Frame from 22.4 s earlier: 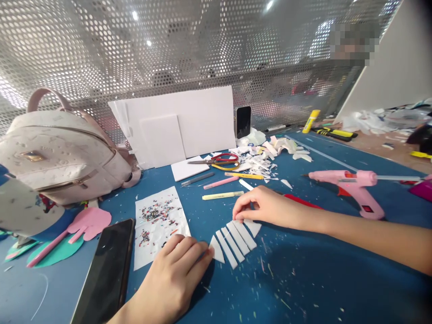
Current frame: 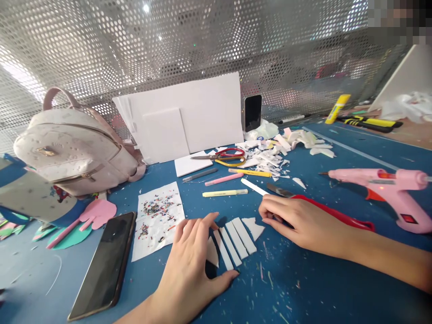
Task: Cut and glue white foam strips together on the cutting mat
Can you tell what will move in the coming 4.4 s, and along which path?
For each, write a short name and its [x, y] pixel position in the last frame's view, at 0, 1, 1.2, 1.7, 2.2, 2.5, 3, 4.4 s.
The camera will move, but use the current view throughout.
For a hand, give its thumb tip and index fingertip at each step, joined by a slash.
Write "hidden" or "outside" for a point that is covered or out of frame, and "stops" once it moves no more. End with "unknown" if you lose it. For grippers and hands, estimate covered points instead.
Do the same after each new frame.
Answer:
left hand: [225, 264]/[219, 218] [219, 269]/[211, 215] [219, 266]/[214, 214] [217, 265]/[214, 214] [215, 264]/[210, 214] [209, 257]/[207, 215] [207, 258]/[208, 216] [228, 259]/[223, 207]

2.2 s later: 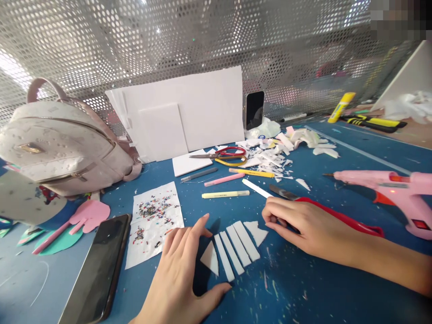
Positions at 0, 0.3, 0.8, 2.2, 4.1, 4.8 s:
left hand: [215, 272]/[210, 219] [209, 264]/[207, 220] [207, 265]/[208, 220] [229, 266]/[224, 211] unknown

